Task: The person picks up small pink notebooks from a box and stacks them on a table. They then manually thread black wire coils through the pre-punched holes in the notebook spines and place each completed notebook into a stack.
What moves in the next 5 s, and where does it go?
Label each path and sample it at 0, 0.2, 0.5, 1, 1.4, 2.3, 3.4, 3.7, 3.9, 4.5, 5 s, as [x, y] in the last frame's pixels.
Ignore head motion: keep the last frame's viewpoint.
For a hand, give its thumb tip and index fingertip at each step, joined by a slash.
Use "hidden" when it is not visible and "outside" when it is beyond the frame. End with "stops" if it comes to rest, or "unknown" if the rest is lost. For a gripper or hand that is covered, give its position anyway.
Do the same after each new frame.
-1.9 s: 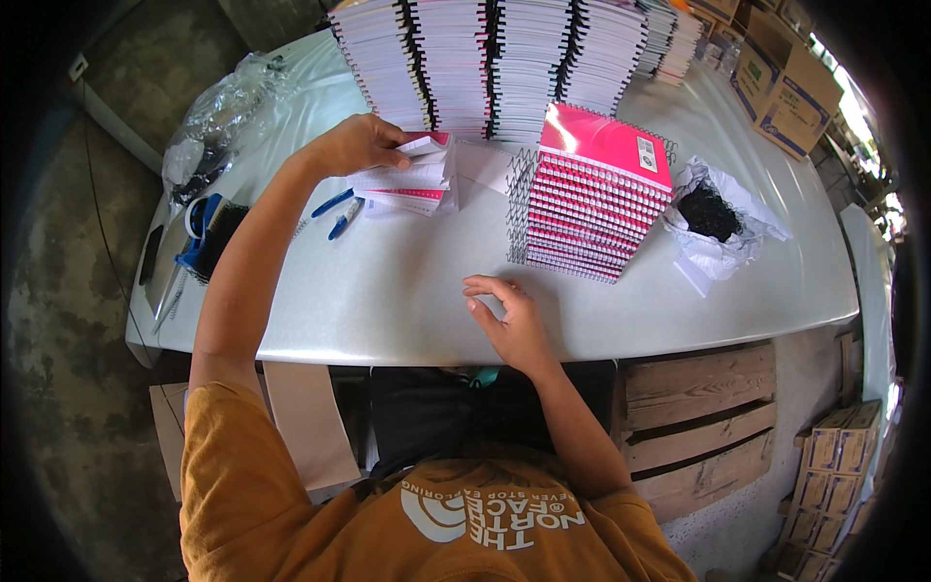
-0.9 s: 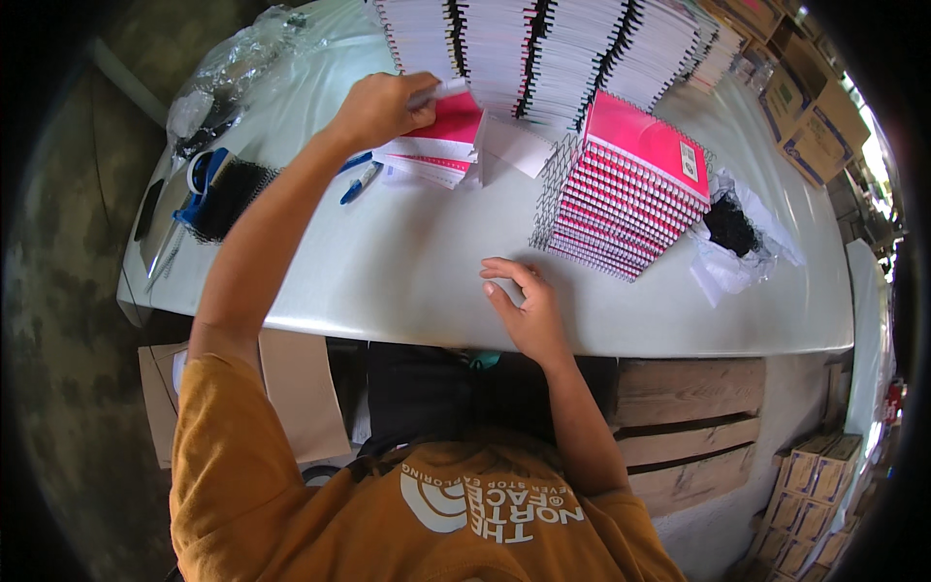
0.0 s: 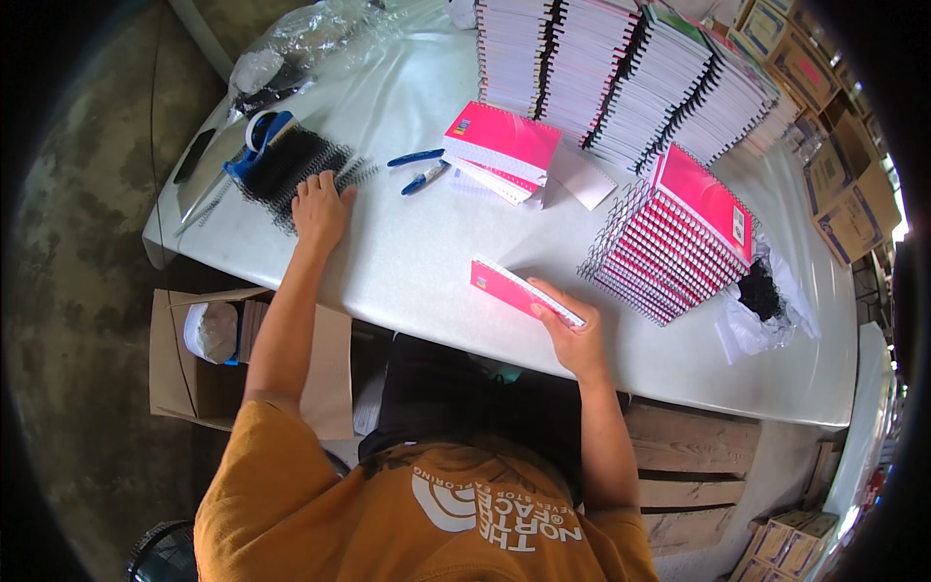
small pink notebook: [521, 292] [531, 291] [535, 290] [532, 288] [523, 297] [522, 303] [503, 322] [502, 330] [489, 338] [482, 306] [493, 309]
black wire coil: hidden [335, 177] [445, 264] [444, 246] [445, 258] [441, 260] [446, 264] [449, 276] [432, 279] [465, 284] [478, 288]
left hand: [350, 187]/[337, 172] [341, 172]/[331, 165] [457, 244]/[448, 257] [469, 235]/[457, 252] [477, 274]/[495, 247] [470, 265]/[478, 261] [473, 389]/[492, 329] [473, 386]/[472, 308] [478, 386]/[474, 305] [496, 403]/[511, 321] [519, 344]/[538, 323]
right hand: [536, 309]/[533, 283] [542, 304]/[539, 278] [545, 305]/[542, 280] [543, 302]/[538, 277] [537, 311]/[530, 286] [529, 317]/[523, 292] [511, 341]/[508, 310] [502, 346]/[496, 316] [496, 346]/[490, 316] [483, 347]/[518, 284] [487, 332]/[548, 262]

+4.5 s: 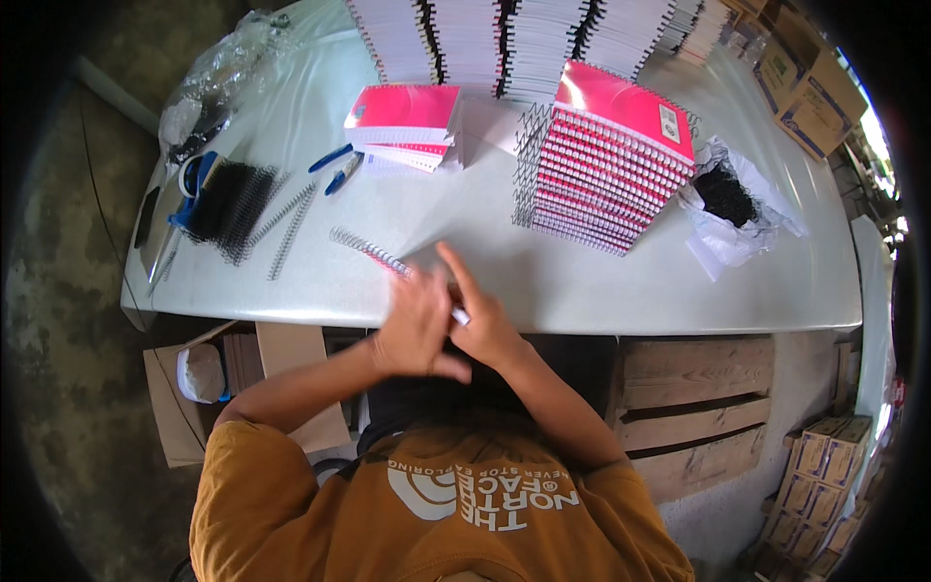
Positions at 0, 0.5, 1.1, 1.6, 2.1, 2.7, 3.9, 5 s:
small pink notebook: [413, 281] [428, 281] [501, 267] [649, 111] [640, 108] stops
small pink notebook: [404, 108] [404, 108] [404, 108] [404, 108] [404, 108] [421, 108] [467, 246] [465, 253]
black wire coil: [393, 263] [404, 264] [496, 256] [641, 133] [633, 135] stops
black wire coil: [291, 234] [291, 234] [291, 234] [291, 234] [291, 234] [291, 234] [291, 234] [357, 246]
left hand: [464, 375]/[449, 289] [465, 311]/[477, 284] [496, 255]/[513, 215] [578, 81]/[557, 88] [417, 128]/[431, 95] [404, 137]/[431, 104] [420, 266]/[424, 228] [391, 216]/[387, 234]
right hand: [432, 321]/[448, 250] [435, 305]/[478, 220] [512, 271]/[540, 225] [698, 149]/[706, 126] [638, 216]/[673, 177] [457, 260]/[460, 232] [484, 253]/[479, 230] [482, 261]/[470, 239]

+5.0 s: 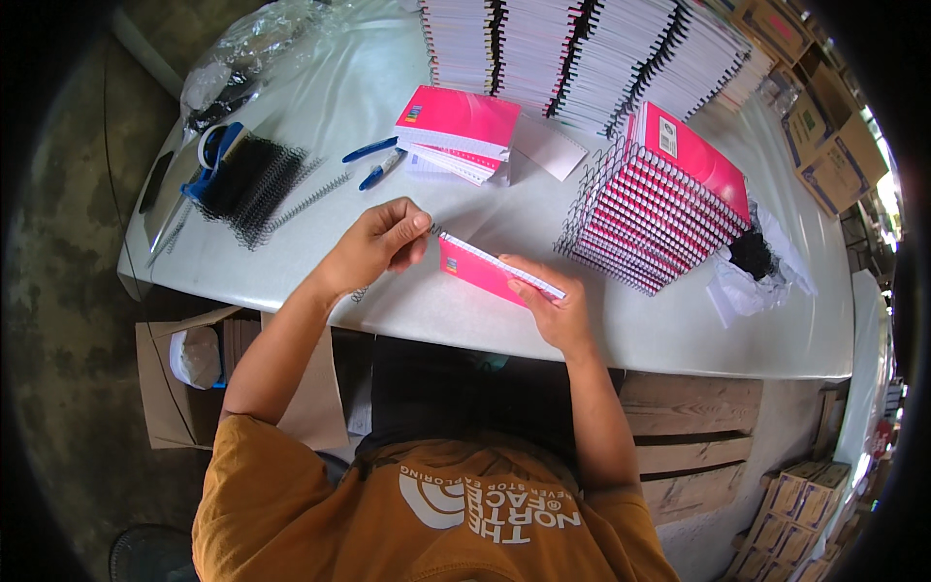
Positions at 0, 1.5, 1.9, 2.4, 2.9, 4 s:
small pink notebook: [498, 272] [466, 324] [444, 321] [440, 296] [447, 293] [690, 152]
black wire coil: [390, 253] [402, 272] [386, 278] [433, 275] [430, 279] [695, 131]
left hand: [427, 225]/[419, 243] [462, 373]/[425, 282] [442, 352]/[418, 271] [495, 359]/[504, 304] [485, 315]/[495, 307] [649, 114]/[621, 126]
right hand: [513, 282]/[504, 258] [474, 335]/[461, 305] [454, 337]/[462, 282] [458, 318]/[512, 240] [462, 315]/[515, 238] [731, 184]/[729, 184]

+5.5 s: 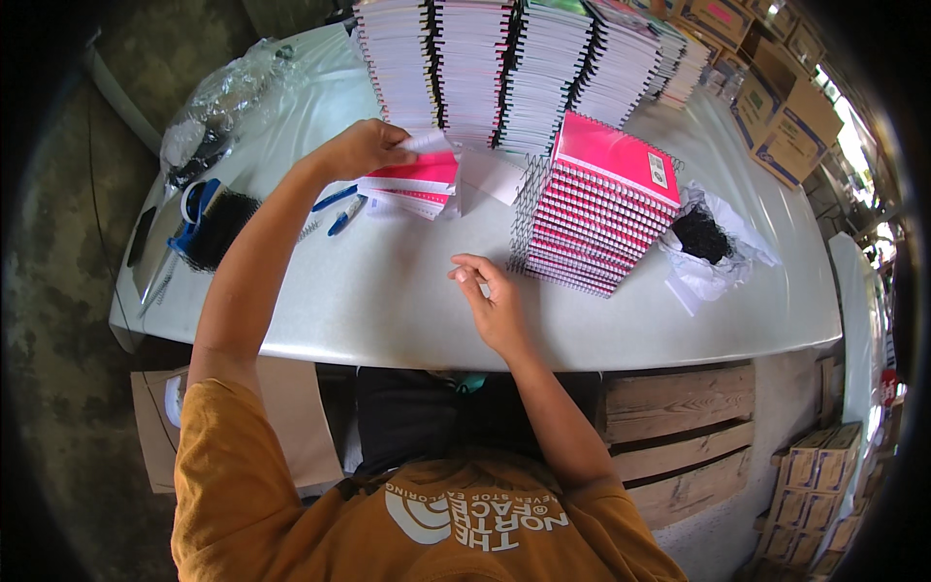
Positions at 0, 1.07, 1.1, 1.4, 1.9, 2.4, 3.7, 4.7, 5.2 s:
small pink notebook: [410, 147] [455, 290] [456, 290] [457, 288] [456, 288] [452, 292] [412, 354] [410, 336] [409, 313]
black wire coil: [308, 228] [297, 245] [303, 256] [363, 284] [362, 263] [356, 284] [385, 333] [384, 315] [399, 300]
left hand: [405, 157]/[407, 141] [316, 241]/[313, 244] [326, 245]/[327, 252] [391, 270]/[386, 287] [393, 257]/[382, 270] [397, 247]/[384, 279] [413, 378]/[356, 313] [437, 392]/[414, 320] [444, 331]/[449, 315]
right hand: [459, 275]/[456, 261] [466, 296]/[461, 271] [467, 297]/[462, 272] [470, 296]/[462, 274] [469, 297]/[462, 272] [466, 300]/[458, 277] [432, 368]/[416, 341] [404, 348]/[417, 286] [421, 325]/[446, 280]

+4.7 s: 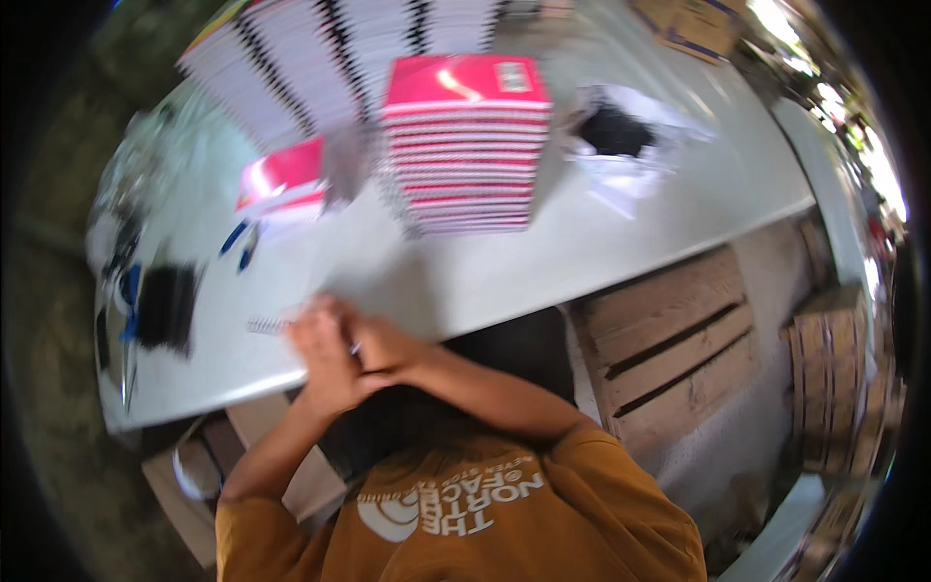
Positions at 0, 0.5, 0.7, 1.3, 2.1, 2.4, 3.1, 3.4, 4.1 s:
small pink notebook: [335, 340] [325, 319] [333, 318] [329, 319] [464, 82] stops
small pink notebook: [281, 173] [281, 173] [281, 173] [281, 173] [281, 173] [281, 173] [292, 172] [290, 170] [361, 279]
black wire coil: [298, 332] [305, 313] [308, 309] [311, 320] [465, 109] stops
left hand: [381, 384]/[328, 325] [358, 325]/[356, 308] [363, 326]/[358, 308] [357, 328]/[356, 308] [381, 83]/[382, 112] [339, 113]/[326, 102] [288, 192]/[299, 165] [281, 181]/[287, 158] [302, 300]/[291, 264]
right hand: [336, 353]/[325, 290] [342, 326]/[349, 273] [344, 322]/[350, 274] [351, 325]/[345, 279] [529, 85]/[534, 73] [554, 113]/[573, 91] [361, 276]/[354, 261] [358, 275]/[353, 259] [375, 288]/[362, 268]

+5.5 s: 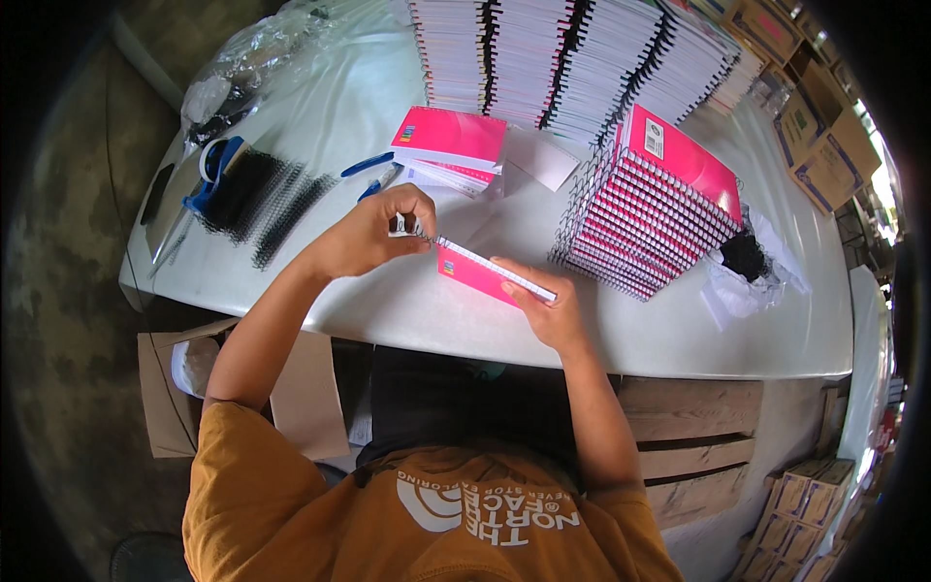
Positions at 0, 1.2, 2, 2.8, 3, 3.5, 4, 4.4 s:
small pink notebook: [493, 275] [438, 343] [437, 302] [466, 323] [491, 335] [498, 364] [661, 217] [714, 164]
black wire coil: [397, 234] [389, 307] [422, 285] [445, 296] [484, 308] [512, 331] [664, 155] [705, 137]
left hand: [441, 239]/[430, 236] [456, 362]/[421, 299] [485, 350]/[490, 305] [478, 306]/[495, 297] [502, 325]/[514, 312] [524, 347]/[524, 335] [600, 195]/[582, 153] [682, 146]/[658, 118]
right hand: [505, 285]/[495, 258] [454, 345]/[439, 316] [444, 329]/[472, 264] [459, 313]/[486, 265] [479, 332]/[521, 267] [491, 357]/[534, 279] [677, 243]/[722, 194] [745, 199]/[731, 178]

